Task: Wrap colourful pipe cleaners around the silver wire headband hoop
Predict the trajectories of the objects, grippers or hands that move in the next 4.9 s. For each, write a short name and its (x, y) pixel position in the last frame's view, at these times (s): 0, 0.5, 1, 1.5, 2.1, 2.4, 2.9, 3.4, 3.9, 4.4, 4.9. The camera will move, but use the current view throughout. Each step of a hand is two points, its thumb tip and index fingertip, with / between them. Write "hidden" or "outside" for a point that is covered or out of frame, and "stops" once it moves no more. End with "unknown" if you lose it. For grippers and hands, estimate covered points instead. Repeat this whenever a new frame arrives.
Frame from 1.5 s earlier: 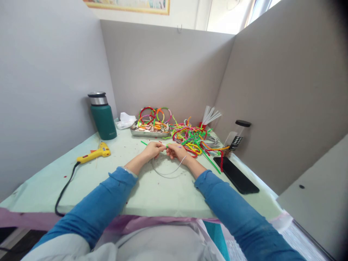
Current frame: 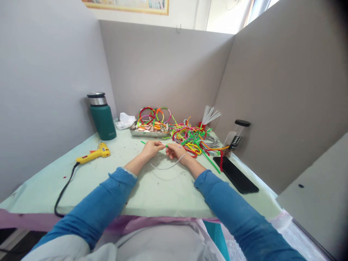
green pipe cleaner: (148, 144) (148, 144) (160, 151) (154, 167) stops

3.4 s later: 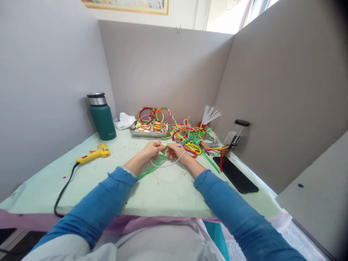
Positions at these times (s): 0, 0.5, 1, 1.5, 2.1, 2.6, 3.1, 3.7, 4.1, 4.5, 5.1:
green pipe cleaner: (154, 167) (154, 167) (154, 167) (154, 166) (155, 167) (155, 162) (157, 158) (152, 149) (150, 135) (149, 138) (153, 142)
left hand: (169, 147)/(165, 151) (168, 147)/(164, 148) (169, 148)/(165, 148) (164, 151)/(164, 150) (164, 148)/(166, 149) (167, 146)/(165, 151) (168, 144)/(164, 153) (164, 140)/(163, 151) (166, 140)/(165, 150) (169, 144)/(164, 150) (166, 144)/(162, 148)

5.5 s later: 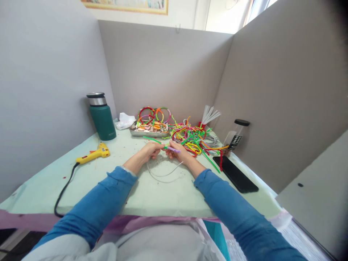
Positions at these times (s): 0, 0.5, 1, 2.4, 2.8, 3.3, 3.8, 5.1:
green pipe cleaner: (156, 141) (156, 141) (157, 141) (161, 138) (159, 138) (159, 138) (159, 139) (164, 145)
right hand: (169, 141)/(166, 150) (166, 149)/(167, 153) (165, 148)/(166, 152) (167, 147)/(167, 150) stops

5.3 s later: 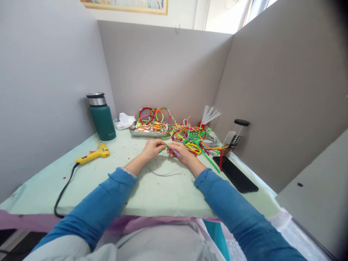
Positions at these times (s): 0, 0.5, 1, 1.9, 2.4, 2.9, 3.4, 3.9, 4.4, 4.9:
green pipe cleaner: (166, 146) (156, 168) (169, 170) (158, 169) stops

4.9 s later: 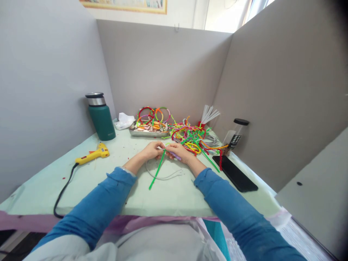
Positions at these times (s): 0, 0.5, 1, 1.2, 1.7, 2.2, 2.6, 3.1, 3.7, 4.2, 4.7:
silver wire headband hoop: (163, 178) (163, 178) (163, 177) (163, 177) (163, 176) (164, 175) (164, 175) (164, 175) (164, 175) (165, 172) (167, 167)
green pipe cleaner: (159, 169) (159, 169) (159, 168) (159, 167) (160, 164) (159, 159) (157, 155) (161, 133) (163, 133) (158, 130) (156, 135)
left hand: (164, 153)/(164, 150) (164, 152)/(165, 150) (165, 151)/(166, 151) (164, 150)/(166, 151) (164, 149)/(165, 151) (167, 149)/(164, 151) (168, 148)/(163, 152) (169, 147)/(164, 153) (169, 147)/(163, 152) (165, 143)/(162, 149) (167, 145)/(163, 152)

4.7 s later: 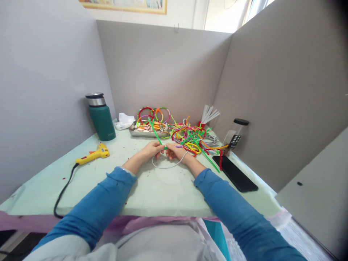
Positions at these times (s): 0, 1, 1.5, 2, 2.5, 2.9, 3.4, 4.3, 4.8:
silver wire headband hoop: (167, 167) (166, 166) (168, 163) (168, 164) (167, 166) (167, 169) (166, 168) (165, 159) (166, 173)
green pipe cleaner: (156, 135) (156, 134) (159, 131) (157, 138) (163, 146) (164, 147) (166, 145) (163, 143) (167, 146)
left hand: (167, 145)/(163, 152) (168, 145)/(162, 148) (167, 144)/(165, 147) (165, 147)/(166, 146) (166, 149)/(166, 147) (165, 149)/(167, 148) (164, 146)/(166, 147) (164, 140)/(166, 141) (166, 147)/(166, 148)

